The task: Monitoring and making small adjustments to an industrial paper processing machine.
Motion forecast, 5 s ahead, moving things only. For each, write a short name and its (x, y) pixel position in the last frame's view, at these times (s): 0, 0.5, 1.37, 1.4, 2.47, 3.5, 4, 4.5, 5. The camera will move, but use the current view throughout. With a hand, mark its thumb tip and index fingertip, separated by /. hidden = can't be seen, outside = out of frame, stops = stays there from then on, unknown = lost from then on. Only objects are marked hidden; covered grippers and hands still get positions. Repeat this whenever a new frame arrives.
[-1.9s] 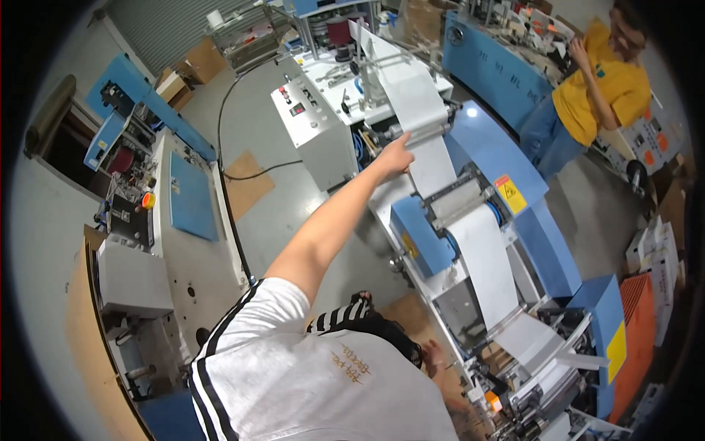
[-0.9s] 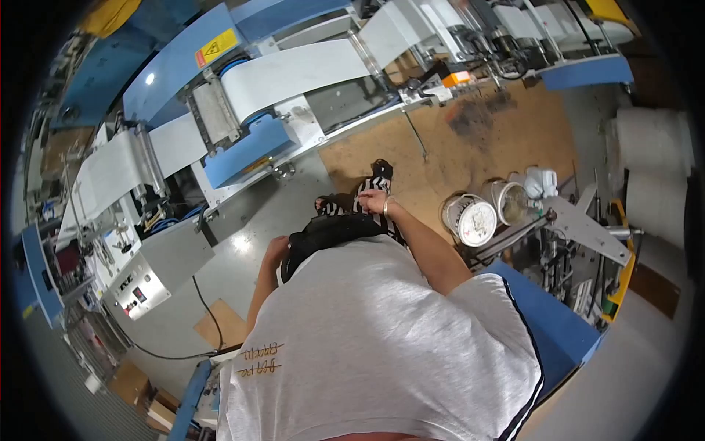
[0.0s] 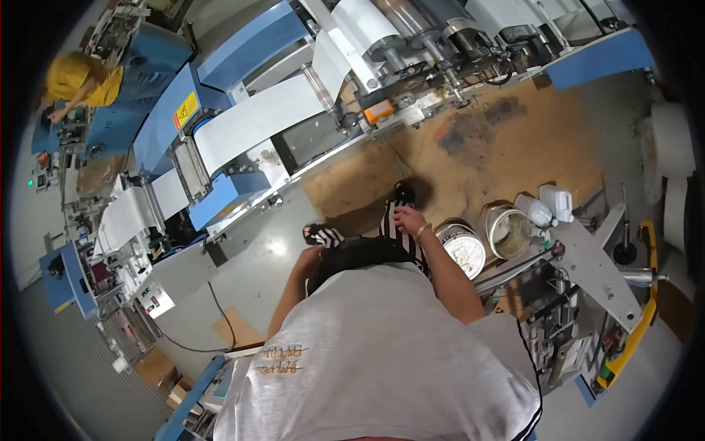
left hand: (322, 256)/(324, 250) (344, 229)/(344, 232) (358, 250)/(359, 249) (359, 250)/(360, 249) (349, 239)/(350, 234) (332, 250)/(333, 244) (379, 226)/(380, 222) (380, 244)/(379, 240) (386, 239)/(383, 236)
right hand: (396, 216)/(392, 211) (433, 207)/(430, 207) (440, 207)/(437, 201) (440, 206)/(437, 201) (443, 209)/(441, 204) (436, 209)/(436, 201) (473, 199)/(469, 196) (468, 196)/(464, 191) (466, 201)/(463, 196)

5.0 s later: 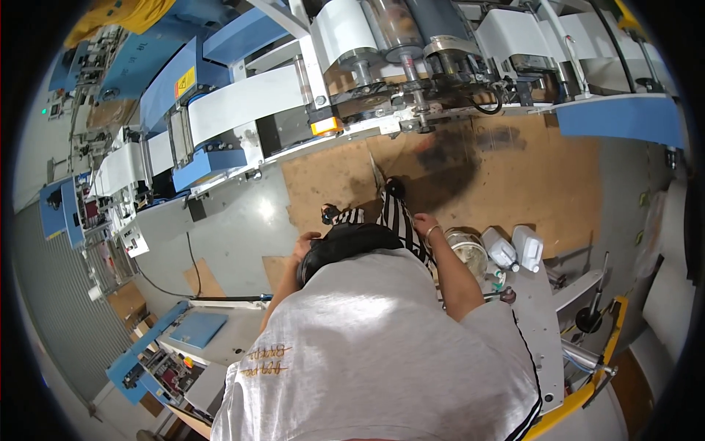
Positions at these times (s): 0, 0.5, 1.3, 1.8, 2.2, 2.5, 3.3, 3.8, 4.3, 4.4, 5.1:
left hand: (318, 241)/(319, 237) (319, 251)/(319, 241) (331, 233)/(331, 230) (319, 238)/(318, 231) (318, 234)/(319, 228) (319, 235)/(321, 229) (308, 231)/(311, 223) (319, 232)/(317, 226) (313, 235)/(313, 225) (312, 237)/(312, 227) (323, 231)/(322, 226)
right hand: (413, 223)/(414, 216) (412, 226)/(412, 220) (425, 211)/(427, 201) (419, 213)/(420, 203) (417, 211)/(419, 202) (420, 211)/(420, 203) (413, 219)/(415, 211) (414, 219)/(415, 210) (407, 216)/(408, 209) (406, 217)/(405, 211) (418, 208)/(419, 201)

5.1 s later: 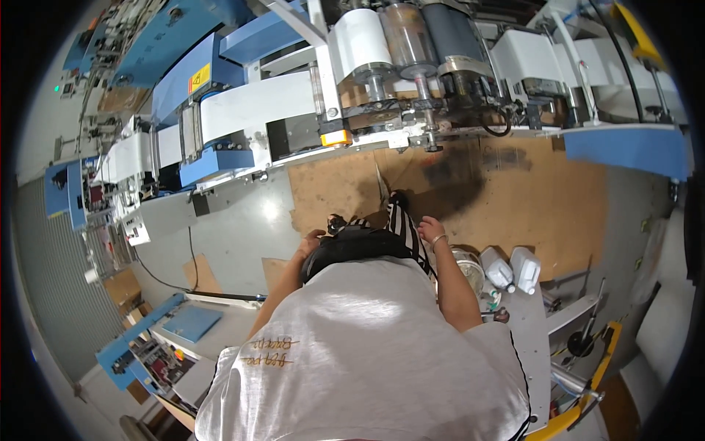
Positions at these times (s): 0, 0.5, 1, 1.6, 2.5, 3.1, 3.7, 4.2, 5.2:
left hand: (324, 240)/(324, 234) (330, 244)/(330, 236) (322, 244)/(327, 235) (318, 245)/(323, 234) (254, 247)/(266, 240) (264, 243)/(274, 235) (255, 211)/(264, 216) (257, 249)/(262, 240) (243, 250)/(244, 248)
right hand: (420, 224)/(421, 216) (428, 214)/(428, 207) (424, 214)/(425, 205) (420, 215)/(419, 208) (302, 131)/(307, 120) (303, 127)/(307, 115) (299, 114)/(295, 117) (291, 187)/(299, 198) (300, 236)/(303, 238)

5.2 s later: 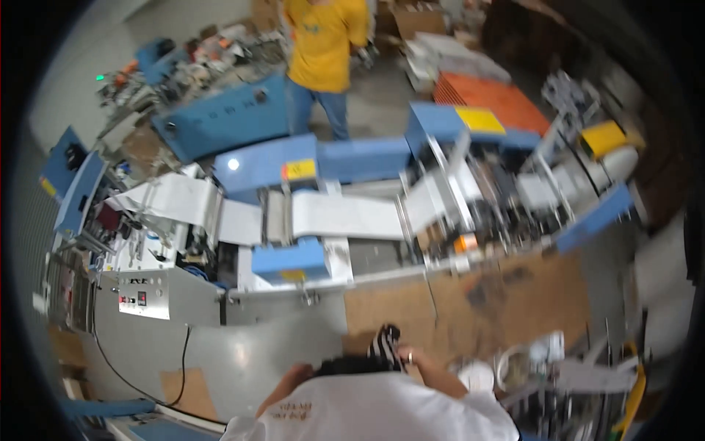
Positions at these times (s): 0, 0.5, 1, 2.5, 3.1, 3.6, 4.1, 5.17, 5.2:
small metal adjustment knob: hidden (422, 230) (430, 252) stops
left hand: (309, 364)/(310, 362) (362, 315)/(364, 312) (382, 324)/(381, 326) (506, 304)/(497, 311) (499, 302)/(488, 310) (479, 316)/(473, 321) (456, 342)/(452, 342) (441, 350)/(439, 348) (441, 349)/(438, 347)
right hand: (394, 346)/(394, 348) (414, 225)/(413, 228) (417, 295)/(416, 295) (492, 341)/(488, 341) (498, 339)/(493, 337) (495, 339)/(491, 337) (506, 328)/(503, 326) (501, 332)/(497, 329) (500, 332)/(497, 328)

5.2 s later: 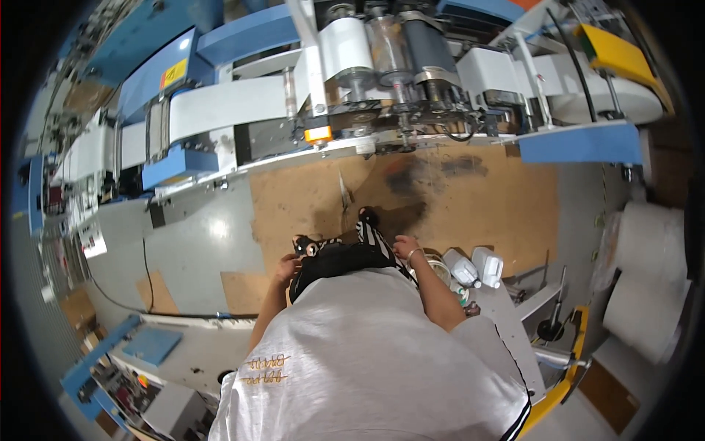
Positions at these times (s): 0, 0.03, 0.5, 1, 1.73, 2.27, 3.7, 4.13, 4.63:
left hand: (298, 260)/(300, 255) (297, 259)/(299, 253) (278, 239)/(279, 235) (301, 240)/(301, 235) (301, 240)/(302, 237) (321, 259)/(320, 252) (296, 265)/(297, 258) (302, 261)/(304, 254) (297, 266)/(300, 259)
right hand: (394, 245)/(394, 238) (394, 245)/(394, 237) (394, 233)/(392, 227) (392, 250)/(393, 250) (394, 237)/(393, 231) (415, 228)/(414, 221) (394, 245)/(393, 236) (397, 243)/(398, 234) (396, 236)/(396, 227)

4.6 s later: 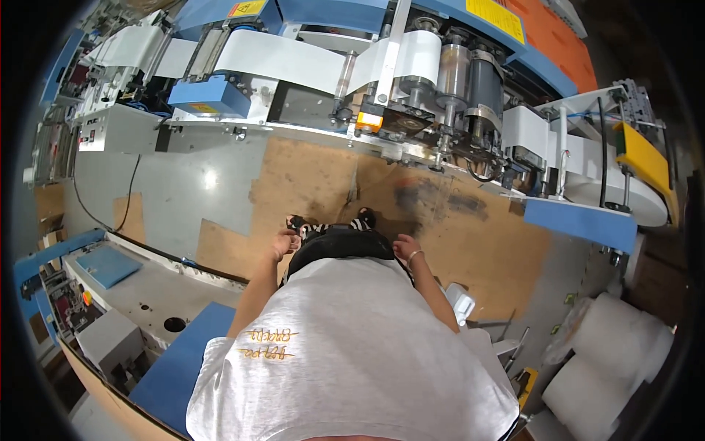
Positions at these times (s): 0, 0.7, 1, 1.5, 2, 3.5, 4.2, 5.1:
left hand: (293, 238)/(296, 233) (293, 236)/(297, 230) (284, 240)/(287, 234) (248, 246)/(252, 241) (252, 206)/(261, 207) (240, 176)/(250, 180) (215, 195)/(223, 200) (217, 187)/(224, 189)
right hand: (395, 243)/(397, 235) (397, 239)/(397, 233) (393, 235)/(392, 227) (344, 219)/(344, 214) (307, 118)/(311, 114) (355, 104)/(359, 103) (366, 100)/(377, 100) (347, 108)/(355, 105)

